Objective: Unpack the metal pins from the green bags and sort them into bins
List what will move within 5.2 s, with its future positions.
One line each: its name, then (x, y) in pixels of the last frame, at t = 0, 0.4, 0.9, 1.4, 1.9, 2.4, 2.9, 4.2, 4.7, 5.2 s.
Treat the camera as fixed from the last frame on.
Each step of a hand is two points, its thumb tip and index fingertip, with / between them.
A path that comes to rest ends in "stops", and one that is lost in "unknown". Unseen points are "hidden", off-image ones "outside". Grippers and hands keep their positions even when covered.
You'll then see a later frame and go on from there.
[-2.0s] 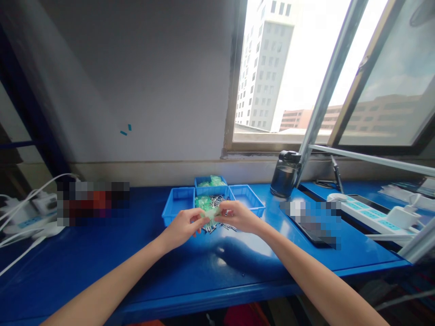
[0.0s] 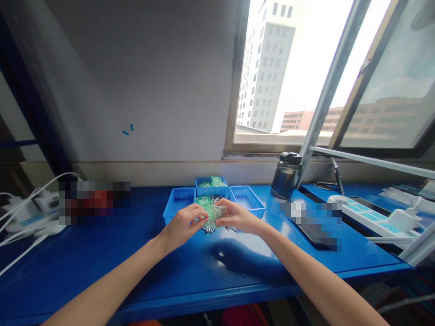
small green plastic bag: (213, 215) (211, 216) (210, 215) (215, 187) (213, 181) stops
left hand: (207, 218)/(208, 218) (207, 215)/(206, 217) (206, 213)/(205, 217) (209, 226)/(207, 233) (207, 236)/(207, 237) (206, 237)/(207, 238) (207, 223)/(205, 228) (208, 216)/(208, 220) (206, 216)/(208, 219) (206, 214)/(205, 222)
right hand: (215, 224)/(214, 212) (215, 220)/(211, 210) (216, 216)/(214, 213) (224, 189)/(222, 191) (209, 183)/(206, 185) (206, 205)/(203, 201) (217, 203)/(213, 204) (217, 222)/(210, 209) (215, 218)/(218, 223) (218, 211)/(221, 217)

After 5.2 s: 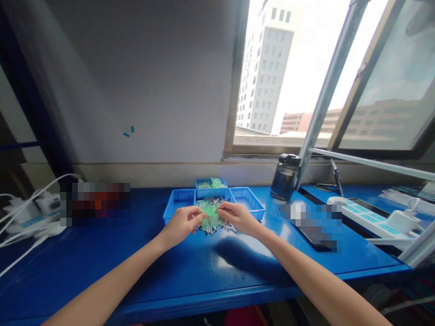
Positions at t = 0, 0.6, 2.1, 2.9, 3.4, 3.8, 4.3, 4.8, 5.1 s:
small green plastic bag: (211, 216) (211, 216) (209, 216) (214, 213) (211, 216) (212, 213) (212, 209) (211, 192) (211, 185)
left hand: (206, 215)/(205, 223) (209, 219)/(208, 219) (205, 213)/(203, 214) (209, 218)/(214, 214) (206, 217)/(206, 213) (206, 213)/(207, 216) (206, 218)/(206, 219) (206, 234)/(206, 235) (206, 237)/(205, 237)
right hand: (218, 212)/(221, 219) (216, 215)/(219, 219) (217, 216)/(214, 215) (212, 221)/(209, 218) (217, 219)/(223, 225) (220, 214)/(215, 211) (222, 208)/(216, 209) unknown

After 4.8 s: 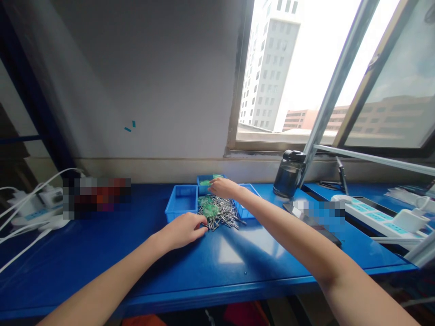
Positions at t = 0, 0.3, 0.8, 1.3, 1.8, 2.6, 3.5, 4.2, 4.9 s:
left hand: (208, 229)/(207, 230) (208, 232)/(207, 232) (208, 231)/(207, 233) (213, 221)/(210, 226) (210, 215)/(213, 211) (212, 217)/(211, 217) (210, 213)/(213, 212) (207, 216)/(208, 216) (209, 214)/(211, 220)

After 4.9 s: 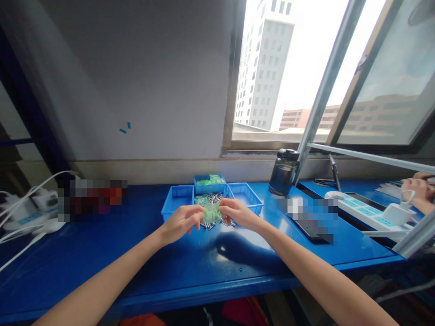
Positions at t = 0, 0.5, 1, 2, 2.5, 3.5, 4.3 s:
left hand: (204, 214)/(207, 220) (209, 219)/(209, 222) (209, 218)/(208, 224) (206, 219)/(211, 203) (206, 211)/(206, 209) (204, 209)/(204, 215) (207, 213)/(208, 209)
right hand: (220, 210)/(222, 215) (216, 210)/(218, 215) (214, 215)/(218, 217) (210, 221)/(211, 213) (219, 210)/(218, 207) (217, 206)/(219, 212) (214, 214)/(210, 211)

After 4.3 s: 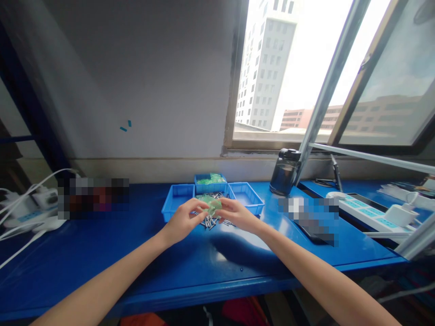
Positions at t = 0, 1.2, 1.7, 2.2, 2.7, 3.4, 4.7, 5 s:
small green plastic bag: (213, 205) (208, 179) (209, 180) hidden hidden hidden hidden hidden
small green plastic bag: hidden (200, 198) (200, 199) (205, 190) (212, 210) (211, 216) (210, 213) (210, 211)
left hand: (208, 212)/(209, 208) (205, 225)/(206, 229) (206, 226)/(207, 230) (206, 220)/(206, 226) (207, 213)/(204, 218) (209, 215)/(208, 211) (210, 220)/(208, 218) (209, 217)/(206, 218)
right hand: (215, 213)/(211, 209) (212, 182)/(213, 184) (203, 204)/(204, 200) (213, 191)/(210, 194) (219, 211)/(215, 211) (213, 217)/(220, 221) (214, 219)/(214, 216) (214, 216)/(213, 214)

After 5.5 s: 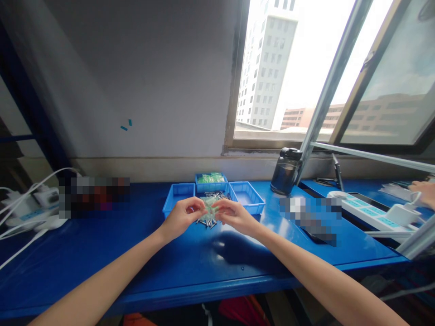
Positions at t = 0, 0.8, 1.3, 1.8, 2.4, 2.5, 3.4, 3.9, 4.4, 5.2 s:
small green plastic bag: (209, 213) (212, 208) (212, 207) (213, 208) (212, 208) (211, 208) (211, 208) (215, 182) (213, 178) (213, 179)
left hand: (207, 210)/(204, 212) (207, 211)/(206, 211) (207, 208)/(209, 208) (205, 211)/(208, 210) (209, 209)/(208, 216) (208, 209)/(208, 215) (207, 210)/(210, 209) (206, 220)/(209, 221) (204, 225)/(205, 227) (199, 211)/(201, 209)
right hand: (216, 216)/(212, 209) (217, 212)/(214, 209) (218, 206)/(219, 209) (219, 208)/(215, 206) (217, 208)/(219, 212) (217, 208)/(219, 212) (215, 210)/(212, 209) (223, 186)/(220, 186) (215, 185)/(216, 185) (232, 198)/(228, 195)

